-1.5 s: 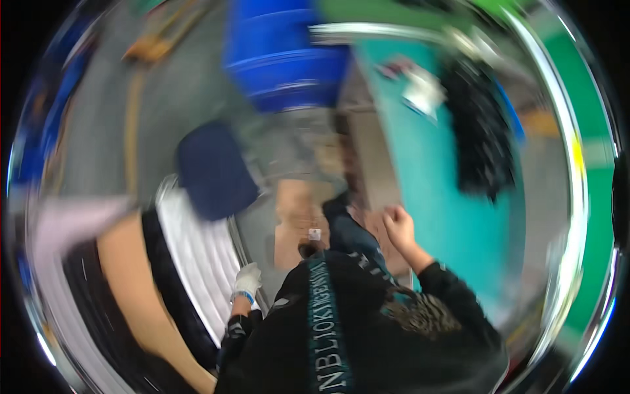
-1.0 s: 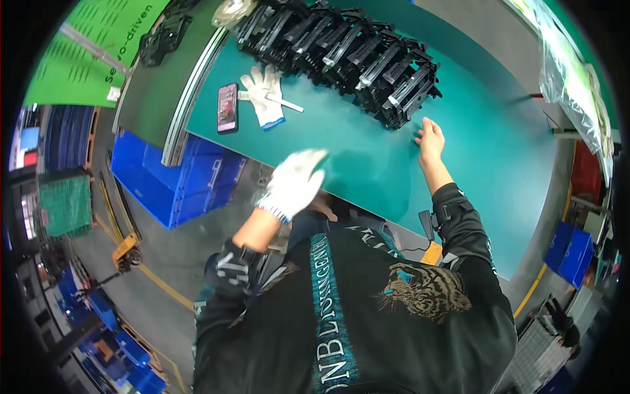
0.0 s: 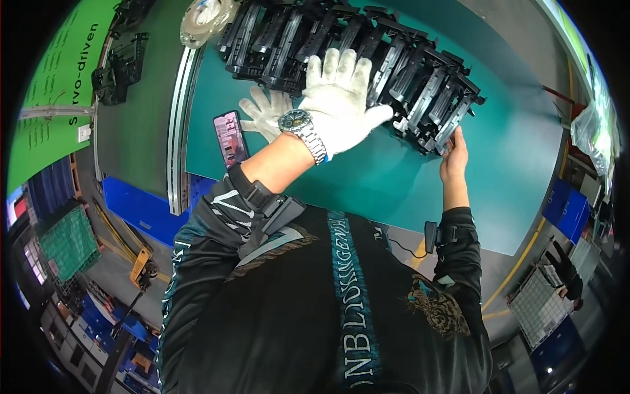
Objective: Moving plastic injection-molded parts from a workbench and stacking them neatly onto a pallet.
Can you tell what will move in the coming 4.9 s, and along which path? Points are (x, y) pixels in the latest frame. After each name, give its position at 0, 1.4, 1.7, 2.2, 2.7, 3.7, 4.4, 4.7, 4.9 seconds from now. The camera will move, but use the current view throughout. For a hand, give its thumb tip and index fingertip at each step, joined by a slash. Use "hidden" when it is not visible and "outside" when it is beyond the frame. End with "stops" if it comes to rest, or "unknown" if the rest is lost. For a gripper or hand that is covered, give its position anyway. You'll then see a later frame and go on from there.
bunch of black plastic molded parts: (379, 71) (397, 80) (388, 71) (390, 61) (323, 21) (262, 29) (248, 23) (243, 20) (249, 18)
left hand: (387, 107)/(363, 58) (355, 50)/(351, 48) (329, 38)/(329, 39) (320, 39)/(309, 30) (245, 4)/(246, 9) outside (293, 37)/(294, 31) (310, 18)/(309, 14) (309, 28)/(308, 24)
right hand: (457, 128)/(450, 128) (446, 110)/(458, 102) (442, 111)/(456, 106) (459, 116)/(460, 105) (407, 36)/(403, 29) (305, 2)/outside outside outside outside

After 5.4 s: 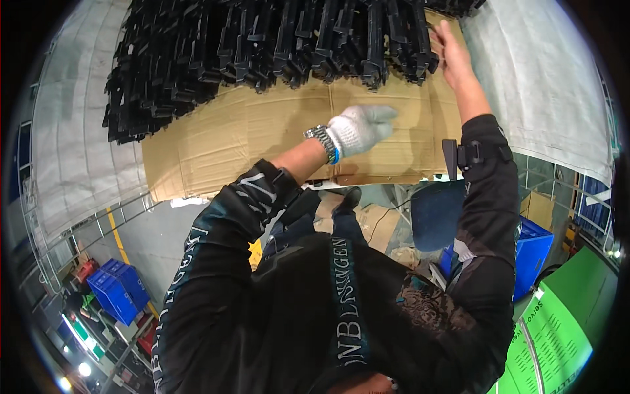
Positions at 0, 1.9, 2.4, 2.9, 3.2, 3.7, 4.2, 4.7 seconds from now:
bunch of black plastic molded parts: (333, 41) (328, 27) (329, 41) (326, 37) (284, 389) stops
left hand: (388, 127)/(390, 117) (354, 79)/(356, 63) (325, 103)/(321, 82) (284, 95)/(278, 86) (296, 119)/(295, 110) (310, 271)/(315, 261) (328, 313)/(327, 306) (317, 306)/(314, 296)
right hand: (437, 24)/(424, 29) (369, 82)/(373, 46) (392, 72)/(429, 41) (396, 76)/(436, 46) (403, 76)/(446, 55) (342, 245)/(336, 227) (397, 258)/(402, 248) (371, 259)/(374, 247)

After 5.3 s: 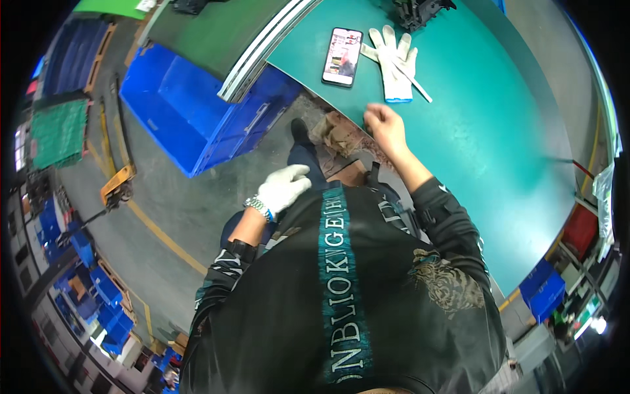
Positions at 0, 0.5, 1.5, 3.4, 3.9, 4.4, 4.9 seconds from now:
left hand: (307, 182)/(305, 170) (286, 173)/(283, 163) (284, 155)/(285, 143) (278, 124)/(282, 119) stops
right hand: (366, 115)/(368, 110) (382, 103)/(386, 104) (375, 115)/(386, 104) (373, 125)/(384, 114) stops

